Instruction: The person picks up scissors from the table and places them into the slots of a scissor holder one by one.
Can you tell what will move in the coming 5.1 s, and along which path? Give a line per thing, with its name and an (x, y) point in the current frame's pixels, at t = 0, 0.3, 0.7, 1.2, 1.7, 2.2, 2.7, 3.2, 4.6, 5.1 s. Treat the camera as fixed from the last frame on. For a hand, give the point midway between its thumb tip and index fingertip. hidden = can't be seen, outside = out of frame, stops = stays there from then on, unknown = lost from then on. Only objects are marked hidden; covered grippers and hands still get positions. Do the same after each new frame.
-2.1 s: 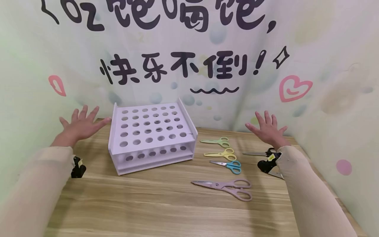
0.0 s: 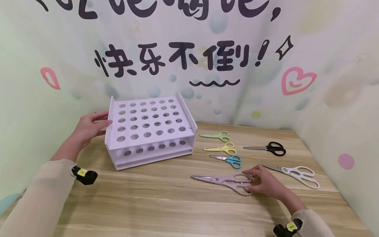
large pink scissors: (225, 182) (225, 181) (225, 181) (226, 179) (226, 178) (227, 175) (228, 169) (223, 157) (192, 92) (181, 108)
right hand: (242, 180) (242, 181) (243, 179) (246, 173) (247, 169) (250, 167) (246, 156) (234, 140) (186, 71) (172, 91)

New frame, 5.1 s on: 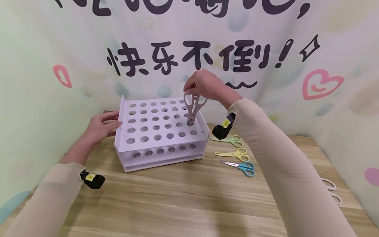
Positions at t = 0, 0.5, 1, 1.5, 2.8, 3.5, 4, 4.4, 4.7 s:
right hand: (185, 92) (178, 99) (180, 97) (190, 90) (243, 145) (251, 165) (250, 168) stops

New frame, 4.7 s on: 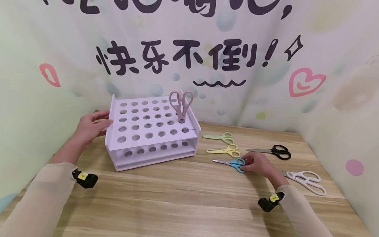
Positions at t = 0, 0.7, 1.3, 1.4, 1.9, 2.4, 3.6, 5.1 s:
small blue scissors: (232, 163) (233, 164) (233, 158) (233, 157) (227, 152) (215, 139) (171, 109) (158, 116)
right hand: (239, 164) (241, 162) (241, 154) (240, 152) (231, 145) (218, 130) (169, 101) (153, 109)

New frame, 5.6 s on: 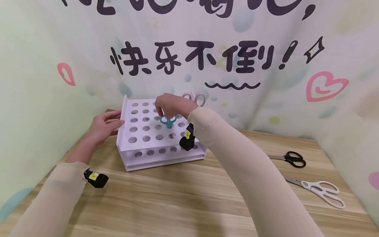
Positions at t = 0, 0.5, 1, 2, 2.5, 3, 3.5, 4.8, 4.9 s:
right hand: (165, 116) (164, 116) (164, 117) (174, 116) (211, 127) (238, 139) (250, 145) (245, 154) (244, 154)

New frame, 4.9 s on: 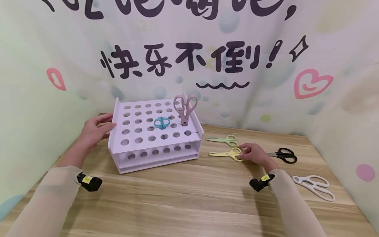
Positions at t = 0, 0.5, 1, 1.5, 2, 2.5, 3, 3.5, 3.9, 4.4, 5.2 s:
small yellow scissors: (229, 154) (230, 154) (232, 153) (232, 152) (230, 151) (223, 154) (203, 154) (177, 145) (158, 130) (142, 111) (138, 123)
right hand: (237, 152) (237, 152) (240, 150) (240, 148) (239, 145) (230, 145) (209, 144) (181, 133) (160, 117) (144, 98) (136, 115)

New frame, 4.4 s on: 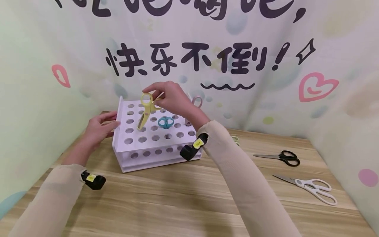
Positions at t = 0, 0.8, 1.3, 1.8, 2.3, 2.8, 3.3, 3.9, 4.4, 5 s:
small yellow scissors: (147, 111) (142, 122) stops
right hand: (150, 98) (141, 114) (138, 119) (136, 118) (149, 113) (188, 127) (224, 135) (234, 138) stops

